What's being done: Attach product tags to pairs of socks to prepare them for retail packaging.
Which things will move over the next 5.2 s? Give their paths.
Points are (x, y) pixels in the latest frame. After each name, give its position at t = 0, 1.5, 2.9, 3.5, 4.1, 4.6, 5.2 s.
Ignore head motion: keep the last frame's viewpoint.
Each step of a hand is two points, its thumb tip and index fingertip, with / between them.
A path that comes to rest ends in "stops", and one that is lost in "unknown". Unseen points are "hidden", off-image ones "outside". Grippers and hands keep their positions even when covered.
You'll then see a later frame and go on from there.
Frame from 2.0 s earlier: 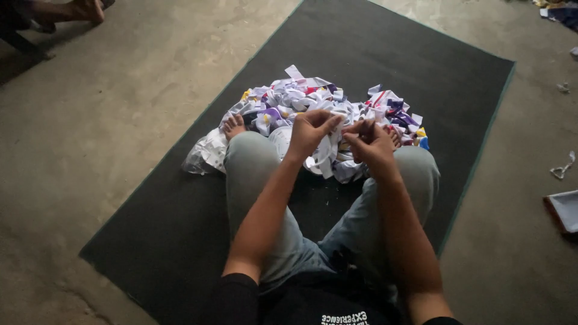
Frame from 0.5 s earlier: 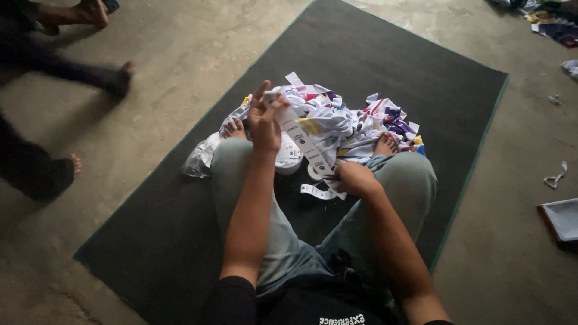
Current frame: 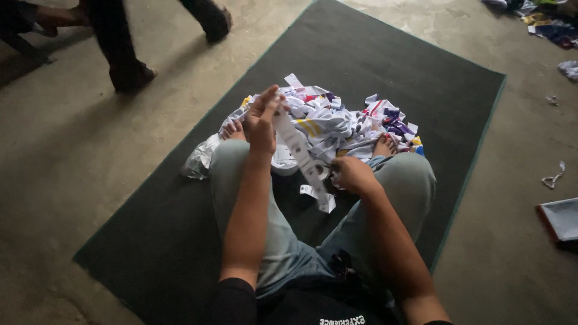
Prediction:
white printed label strip: (300, 149) (319, 160) (312, 164) (316, 165) (313, 174) (317, 183) (312, 191)
black thread snips: (331, 168) (354, 171) (326, 179) (322, 187) (341, 207) (340, 193) (347, 182)
left hand: (277, 100)/(274, 87) (327, 127)/(327, 113) (321, 130)/(324, 119) (324, 130)/(325, 120) (314, 139)/(317, 132) (323, 165)/(327, 155) (318, 176)/(322, 157)
right hand: (335, 181)/(331, 169) (350, 179)/(349, 172) (333, 181)/(326, 172) (334, 190)/(323, 180) (336, 209)/(331, 206) (336, 202)/(337, 195) (335, 184)/(333, 182)

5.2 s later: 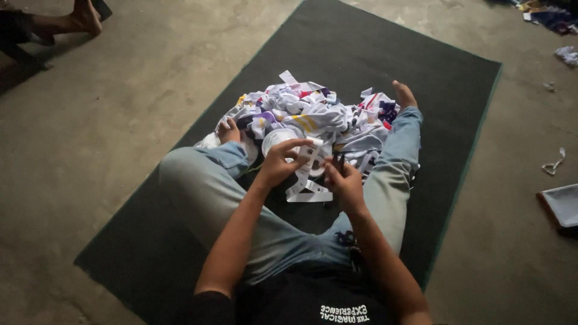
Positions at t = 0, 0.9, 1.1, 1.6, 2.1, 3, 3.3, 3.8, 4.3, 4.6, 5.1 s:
white printed label strip: (304, 172) (317, 154) (311, 161) (298, 159) (302, 157) (306, 156) (301, 157) (305, 155) (302, 160) stops
black thread snips: (340, 163) (347, 121) (344, 116) (340, 125) (335, 138) (333, 131) (332, 127) (333, 126) (331, 127) (326, 131) (325, 136)
left hand: (309, 157)/(313, 137) (313, 156)/(314, 127) (328, 144)/(318, 111) (305, 125)/(300, 115) (306, 128)/(313, 111) (310, 135)/(309, 103) (308, 133)/(308, 104) (311, 134)/(313, 107) (310, 135)/(312, 110) (310, 136)/(312, 109) (314, 143)/(315, 110)
right hand: (328, 166)/(326, 164) (326, 131)/(337, 109) (324, 128)/(335, 97) (345, 139)/(340, 132) (334, 141)/(325, 139) (332, 135)/(324, 129) (333, 131)/(327, 128) (331, 128)/(325, 124) (334, 127)/(325, 124) (329, 134)/(321, 125) (327, 141)/(318, 133)

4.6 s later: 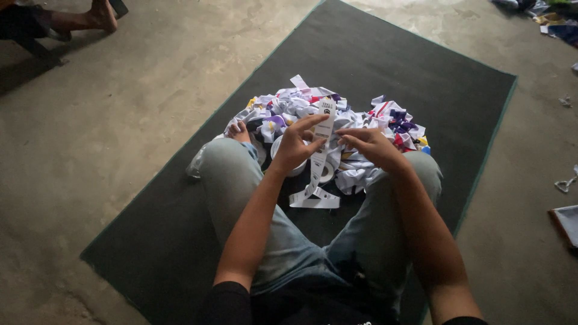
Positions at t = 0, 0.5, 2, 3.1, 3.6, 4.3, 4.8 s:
left hand: (325, 141)/(328, 114) (329, 148)/(331, 115) (323, 144)/(330, 117) (329, 150)/(336, 124) stops

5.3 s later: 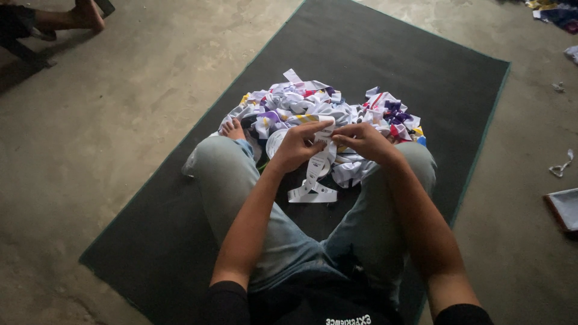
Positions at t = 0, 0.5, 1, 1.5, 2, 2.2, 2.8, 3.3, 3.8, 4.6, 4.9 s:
black thread snips: (335, 135) (336, 136) (336, 137) (336, 136) (335, 135) (334, 136) (334, 135) (336, 135) (336, 131) (344, 128) (343, 128)
left hand: (325, 143)/(332, 119) (325, 144)/(332, 119) (326, 144)/(334, 118) (325, 144)/(333, 118) (326, 144)/(334, 120) (327, 144)/(334, 119) (328, 146)/(335, 120) (326, 144)/(332, 116) (316, 131)/(314, 101) (330, 140)/(329, 114) (295, 126)/(297, 120)

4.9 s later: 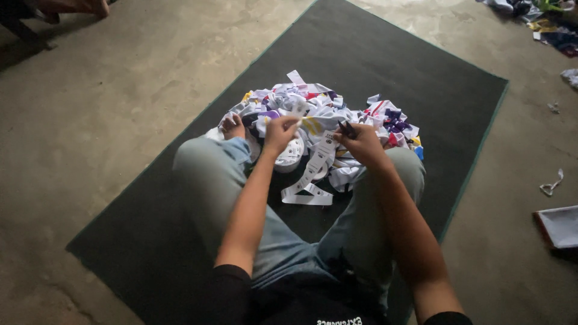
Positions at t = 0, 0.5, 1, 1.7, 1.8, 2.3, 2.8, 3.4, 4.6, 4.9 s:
white printed label strip: (317, 163) (312, 176) (308, 157) (308, 155) (309, 155) (317, 148) (319, 156) (322, 151) (319, 152) (316, 152)
black thread snips: (347, 130) (335, 139) (340, 141) (337, 146) (338, 145) (352, 115) (367, 115) (366, 113) (353, 115) (354, 114)
small stack of cut white labels: (296, 113) (278, 151) (281, 155) (282, 147) (281, 146) (291, 134) hidden hidden hidden hidden
left hand: (298, 126)/(300, 119) (280, 150)/(275, 146) (286, 164)/(270, 153) (291, 165)/(287, 153) (291, 165)/(288, 151) (315, 80)/(314, 77) (343, 126)/(341, 122) (344, 118)/(340, 117) (339, 116)/(343, 111) (341, 116)/(344, 111)
right hand: (331, 137)/(333, 136) (317, 144)/(318, 144) (319, 143)/(319, 147) (323, 147)/(319, 146) (322, 144)/(319, 146) (333, 122)/(335, 120) (347, 124)/(349, 121) (353, 122)/(353, 117) (350, 125)/(347, 112) (349, 124)/(347, 112)

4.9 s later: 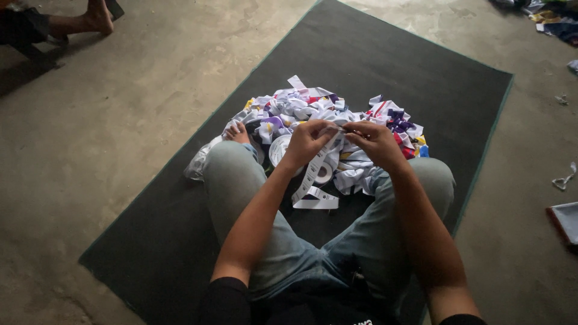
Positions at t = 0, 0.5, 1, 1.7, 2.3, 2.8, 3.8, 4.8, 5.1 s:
right hand: (344, 140)/(342, 127) (344, 139)/(341, 128) (344, 138)/(341, 128) (346, 132)/(341, 124) (343, 138)/(342, 126) (344, 138)/(341, 126) (351, 125)/(348, 116) (345, 138)/(344, 127) (345, 138)/(344, 127)

